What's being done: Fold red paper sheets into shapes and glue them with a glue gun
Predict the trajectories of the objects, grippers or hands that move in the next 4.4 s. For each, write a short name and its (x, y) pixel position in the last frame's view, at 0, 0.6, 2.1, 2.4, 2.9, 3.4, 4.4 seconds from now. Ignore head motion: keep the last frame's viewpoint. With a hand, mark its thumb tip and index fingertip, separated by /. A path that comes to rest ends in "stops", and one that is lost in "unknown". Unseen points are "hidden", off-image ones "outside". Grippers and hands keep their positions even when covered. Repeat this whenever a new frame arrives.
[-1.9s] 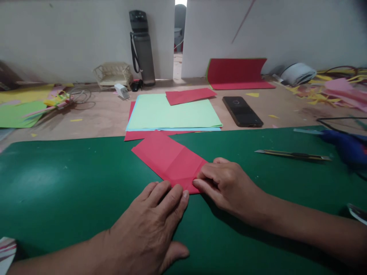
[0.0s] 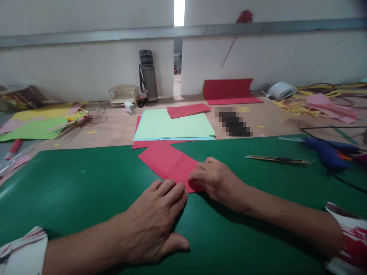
creased red paper sheet with folded corners: (171, 167) (177, 172) (169, 166) (172, 166) (175, 166) (178, 165) (178, 168)
left hand: (196, 255)/(189, 199) (199, 254)/(190, 208) (190, 231)/(188, 208) (190, 231)/(189, 204) (191, 225)/(191, 205) (182, 191)/(181, 188) (189, 194)/(174, 205)
right hand: (195, 176)/(194, 184) (207, 209)/(205, 205) (197, 192)/(205, 192) (209, 187)/(218, 187) (211, 177)/(219, 186) (200, 187)/(205, 190) (197, 195)/(202, 203)

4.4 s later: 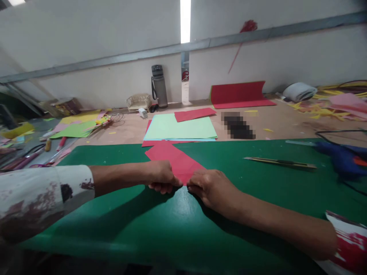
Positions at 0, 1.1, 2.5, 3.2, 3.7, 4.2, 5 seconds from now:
creased red paper sheet with folded corners: (175, 163) (176, 163) (168, 160) (169, 161) (168, 162) (168, 165) (159, 170)
left hand: (184, 186)/(170, 192) (175, 186)/(165, 192) (171, 197)/(176, 189) (170, 194)/(174, 192) (176, 203)/(180, 191) (189, 202)/(198, 191) (181, 194)/(191, 179)
right hand: (191, 187)/(194, 194) (191, 188)/(189, 192) (179, 183)/(188, 186) (193, 183)/(202, 187) (204, 171)/(204, 175) (199, 182)/(196, 182) (194, 175)/(195, 176)

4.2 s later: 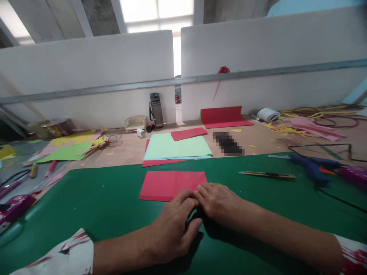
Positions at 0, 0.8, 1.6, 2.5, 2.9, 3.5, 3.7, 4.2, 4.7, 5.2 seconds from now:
creased red paper sheet with folded corners: (173, 185) (165, 190) (177, 190) (180, 184) (178, 182) (179, 178) stops
left hand: (199, 221)/(207, 208) (191, 214)/(198, 197) (181, 185)/(185, 174) (179, 213)/(183, 209) (174, 211)/(180, 208) (179, 206)/(184, 209) (177, 198)/(180, 204) (176, 191)/(175, 201) stops
right hand: (204, 200)/(200, 200) (198, 192)/(200, 194) (195, 184)/(198, 187) (198, 189)/(201, 194) (198, 203)/(195, 208) (191, 201)/(187, 206) (191, 198)/(187, 204) (190, 197)/(188, 201) (195, 198)/(185, 198) (194, 199)/(185, 199)

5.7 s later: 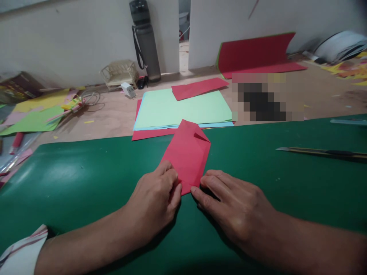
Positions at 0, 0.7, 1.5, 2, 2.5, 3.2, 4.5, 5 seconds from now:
creased red paper sheet with folded corners: (185, 158) (183, 159) (181, 161) (180, 160) (179, 163) (199, 165) (207, 167) (207, 167)
left hand: (177, 182)/(173, 193) (188, 212)/(183, 200) (203, 270)/(196, 195) (198, 250)/(193, 196) (166, 238)/(171, 210) (166, 194)/(179, 193) (189, 202)/(174, 198) (178, 195)/(163, 191)
right hand: (208, 199)/(193, 194) (204, 202)/(194, 198) (204, 200)/(199, 200) (196, 184)/(201, 192) (194, 186)/(201, 193) (196, 191)/(199, 198) (200, 227)/(192, 208) (200, 226)/(193, 210)

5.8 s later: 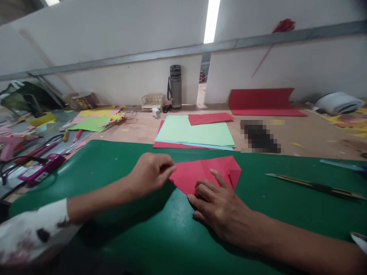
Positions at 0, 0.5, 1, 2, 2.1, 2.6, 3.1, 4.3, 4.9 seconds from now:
left hand: (174, 171)/(172, 174) (182, 215)/(187, 195) (175, 201)/(185, 194) (207, 245)/(217, 196) (210, 247)/(220, 197) (213, 250)/(223, 200) (213, 246)/(223, 202) (205, 246)/(220, 203) (208, 245)/(221, 203)
right hand: (193, 211)/(191, 204) (192, 206)/(190, 201) (244, 189)/(237, 187) (223, 196)/(229, 201) (223, 195)/(230, 199) (222, 197)/(230, 194) (227, 179)/(233, 181) (238, 194)/(247, 194) (212, 218)/(207, 188)

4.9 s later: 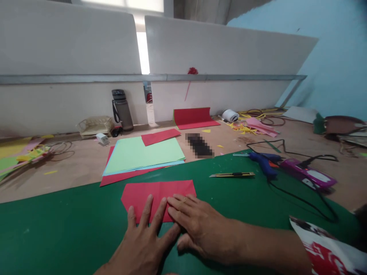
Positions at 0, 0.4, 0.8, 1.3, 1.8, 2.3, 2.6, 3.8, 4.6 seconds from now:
creased red paper sheet with folded corners: (159, 199) (157, 196) (160, 197) (162, 197) (159, 198) (160, 196) (162, 197) (180, 199) (180, 199)
left hand: outside/(183, 221) (160, 236)/(166, 209) (144, 222)/(150, 215) (147, 214)/(146, 215) (150, 214)/(152, 215) (158, 212)/(159, 211) (168, 203)/(168, 202) (202, 157)/(199, 153) (195, 143)/(194, 144)
right hand: (175, 249)/(166, 212) (179, 211)/(181, 204) (190, 203)/(194, 206) (191, 200)/(196, 207) (184, 215)/(193, 208) (183, 203)/(190, 204) (188, 194)/(187, 199) (205, 139)/(206, 138) (203, 138)/(204, 136)

